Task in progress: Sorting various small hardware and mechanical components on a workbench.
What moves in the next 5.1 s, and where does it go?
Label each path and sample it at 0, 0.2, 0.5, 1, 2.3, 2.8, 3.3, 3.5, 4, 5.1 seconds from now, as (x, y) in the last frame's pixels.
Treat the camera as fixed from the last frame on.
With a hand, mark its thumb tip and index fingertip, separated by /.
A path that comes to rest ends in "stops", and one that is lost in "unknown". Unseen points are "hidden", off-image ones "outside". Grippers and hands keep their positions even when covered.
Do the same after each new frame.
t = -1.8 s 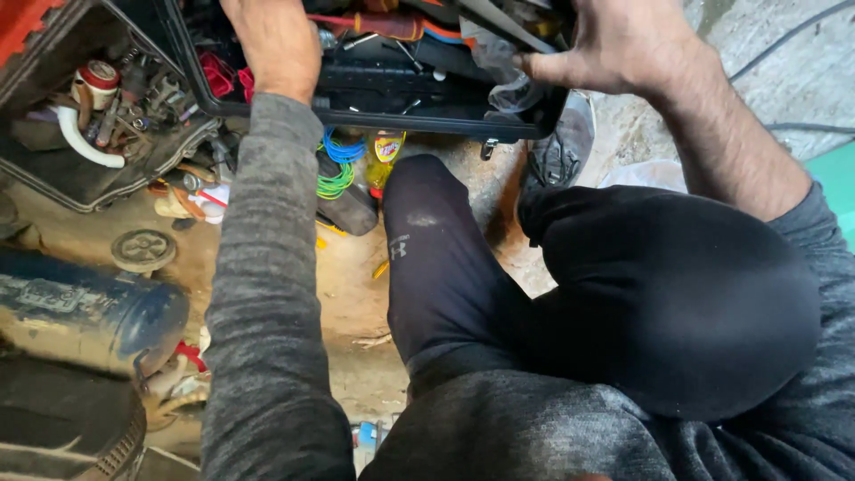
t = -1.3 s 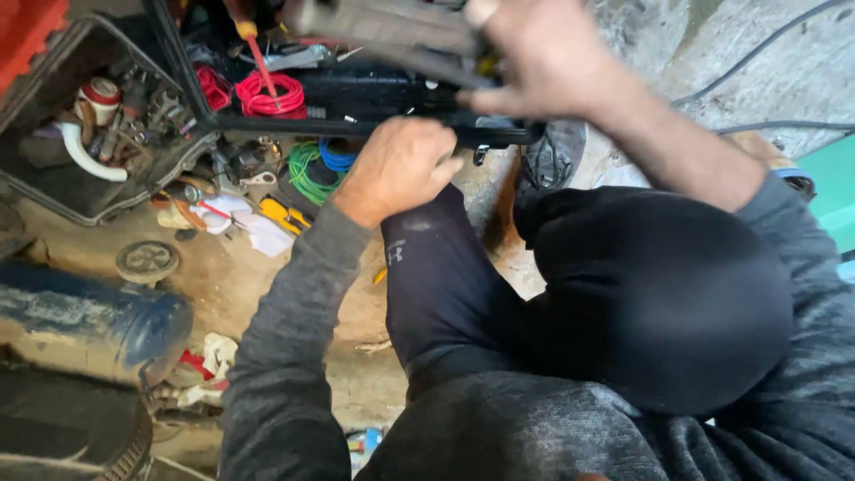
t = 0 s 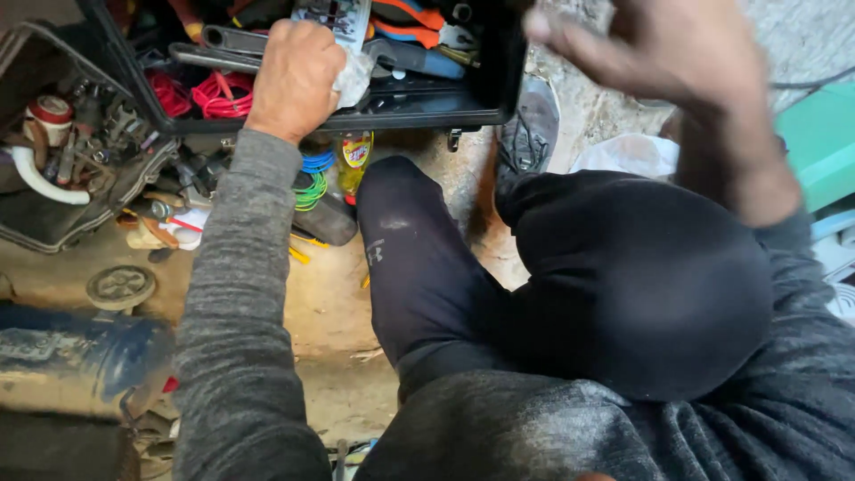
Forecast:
orange and blue pliers: (414, 27) (414, 27) (414, 27) (414, 27) (376, 33) (379, 42) stops
crumpled clear plastic bag: (350, 77) (354, 71) (320, 54) (269, 65) (262, 95) stops
bunch of steel wrenches: (254, 51) (252, 41) (216, 34) (210, 53) stops
small printed hardware packet: (334, 19) (332, 5) outside (308, 15) (267, 30) stops
left hand: (336, 82)/(331, 74) (335, 76)/(326, 65) (300, 58)/(296, 37) (232, 77)/(233, 49) (353, 32)/outside (373, 85)/(345, 59) (331, 116)/(314, 105) (280, 143)/(262, 132) (163, 144)/(104, 150) unknown
right hand: (547, 49)/(558, 20) (618, 418)/(534, 272) (591, 367)/(585, 353) unknown

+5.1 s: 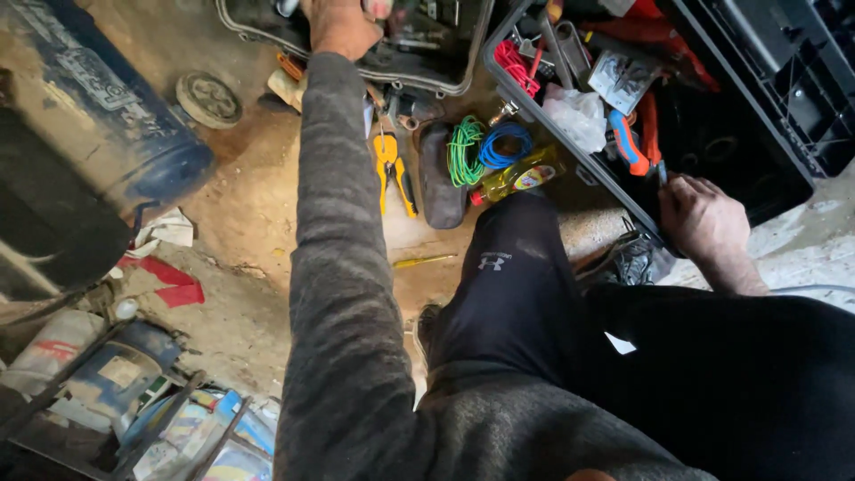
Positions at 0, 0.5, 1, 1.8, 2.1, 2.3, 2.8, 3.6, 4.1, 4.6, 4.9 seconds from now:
curved white pipe: hidden hidden hidden (319, 10) hidden hidden hidden (323, 32) stops

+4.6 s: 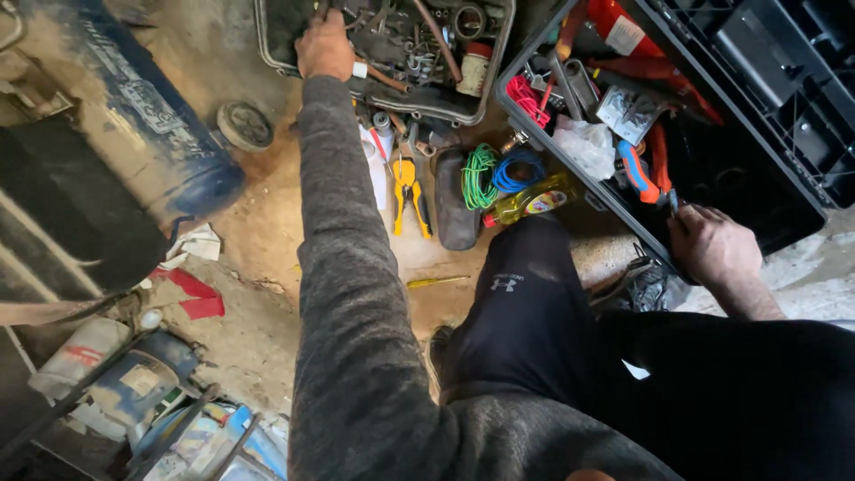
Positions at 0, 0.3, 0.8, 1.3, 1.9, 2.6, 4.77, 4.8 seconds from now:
bunch of rusty metal rods and bits: (323, 11) (326, 40) (445, 133) (620, 176) (690, 190) (488, 336) (245, 241) (245, 241)
left hand: (334, 29)/(332, 12) (335, 68)/(318, 30) (453, 175)/(456, 159) (611, 226)/(604, 191) (613, 183)/(610, 161) (472, 322)/(494, 293) (260, 244)/(263, 253) (260, 245)/(264, 253)
right hand: (672, 220)/(684, 221) (676, 216)/(689, 220) (640, 202)/(650, 158) (605, 169)/(587, 162) (674, 192)/(666, 179) (479, 359)/(492, 318) unknown

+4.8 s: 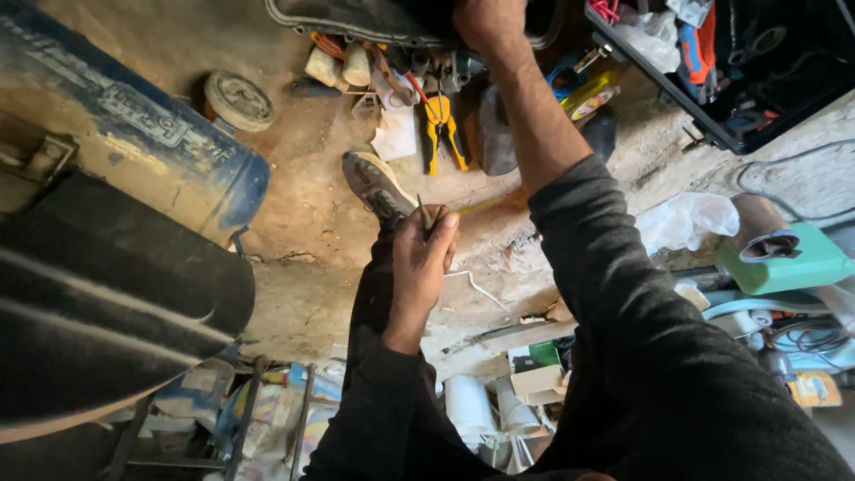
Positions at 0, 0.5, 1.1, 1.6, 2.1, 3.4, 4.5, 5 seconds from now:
bunch of rusty metal rods and bits: (427, 220) (437, 219) (447, 221) (488, 126) hidden hidden hidden hidden
left hand: (451, 219)/(451, 226) (462, 218)/(460, 222) (470, 217)/(467, 221) (502, 118)/(490, 108) unknown

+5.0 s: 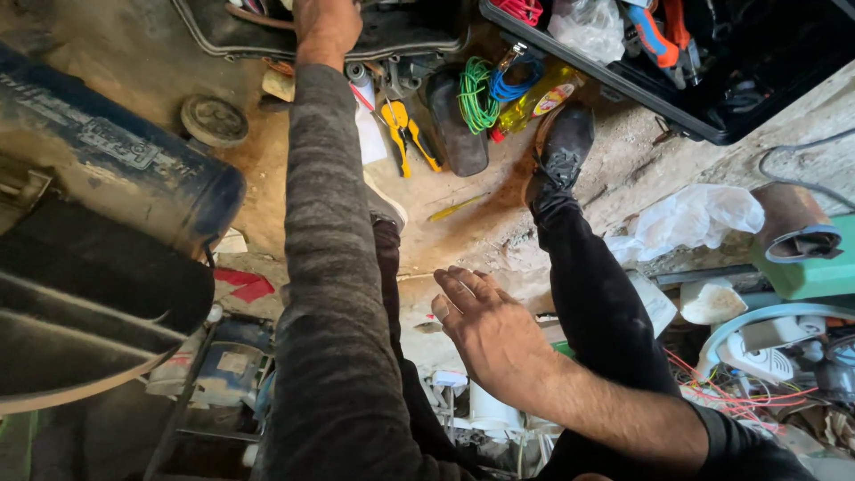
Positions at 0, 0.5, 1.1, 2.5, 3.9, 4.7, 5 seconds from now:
right hand: (461, 335)/(444, 300) (443, 341)/(442, 300) (442, 344)/(439, 300) outside outside outside outside

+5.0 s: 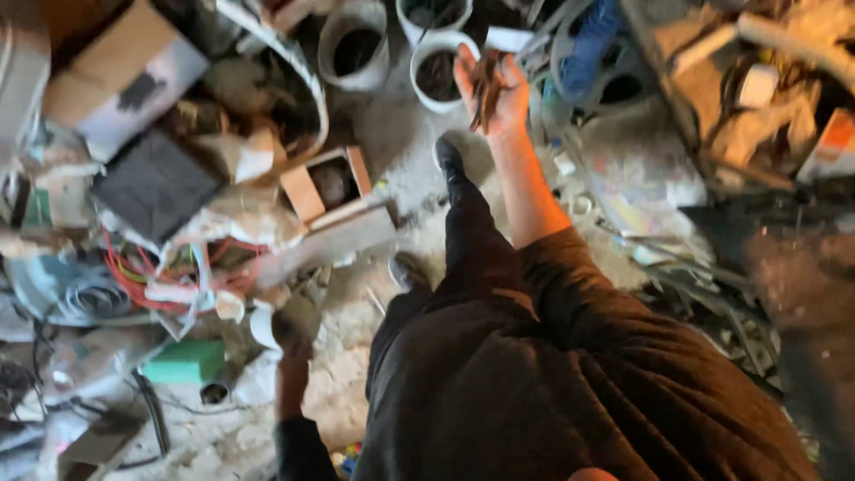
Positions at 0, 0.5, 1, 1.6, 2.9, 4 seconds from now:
orange and white carton: (834, 144) (834, 144) (834, 144) (834, 144) (834, 144) outside
left hand: (304, 344)/(307, 336) (360, 302)/(366, 306) (324, 264)/(324, 268) (433, 240)/(428, 224) (810, 300)/(800, 286) outside
right hand: (513, 49)/(487, 43) outside (446, 83)/(441, 77) (533, 281)/(524, 256) (795, 356)/(786, 341) outside

